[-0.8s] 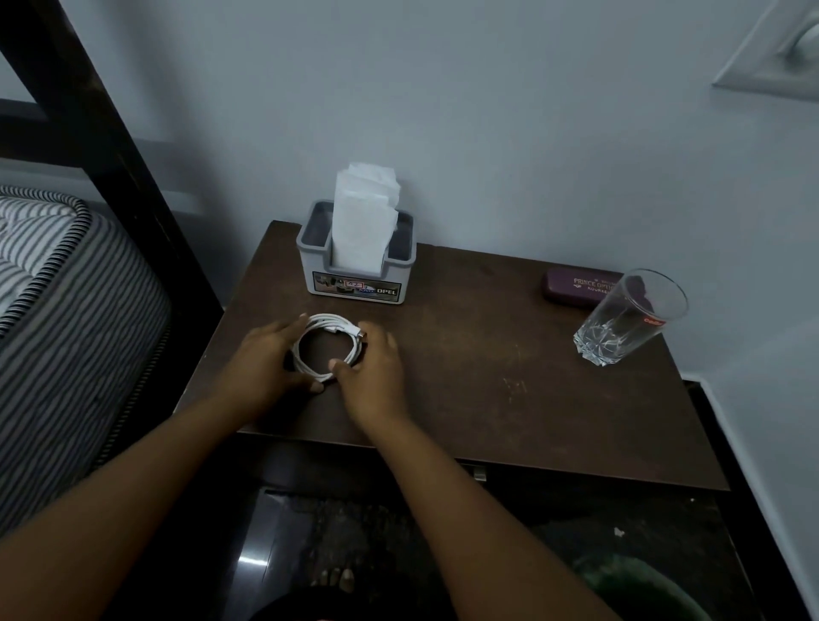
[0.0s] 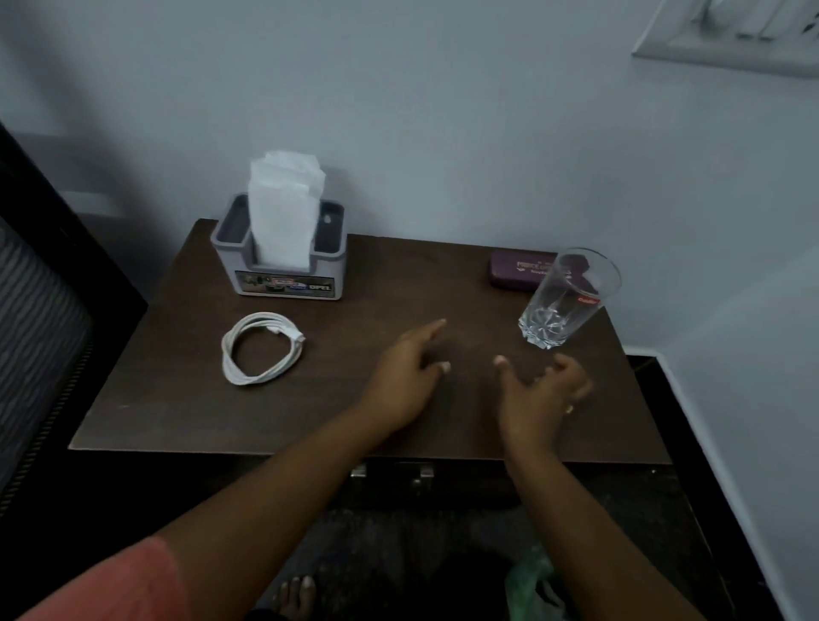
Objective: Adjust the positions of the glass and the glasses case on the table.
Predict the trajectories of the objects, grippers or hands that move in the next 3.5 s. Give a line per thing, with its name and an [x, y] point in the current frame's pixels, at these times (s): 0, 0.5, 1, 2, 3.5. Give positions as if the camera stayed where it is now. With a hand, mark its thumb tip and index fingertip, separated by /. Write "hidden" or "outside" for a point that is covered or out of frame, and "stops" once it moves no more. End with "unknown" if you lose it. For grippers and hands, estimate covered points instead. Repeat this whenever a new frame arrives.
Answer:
clear drinking glass: [568, 301] [568, 298] [480, 319] [444, 332] [444, 332]
purple glasses case: [536, 270] [536, 270] [536, 270] [536, 270] [430, 261]
left hand: [444, 366]/[442, 315] [519, 359]/[525, 298] [442, 386]/[466, 324] [436, 282]/[450, 253] [383, 296]/[380, 252]
right hand: [496, 357]/[550, 351] [540, 333]/[567, 300] [456, 365]/[483, 325] [577, 300]/[608, 284] [474, 292]/[480, 269]

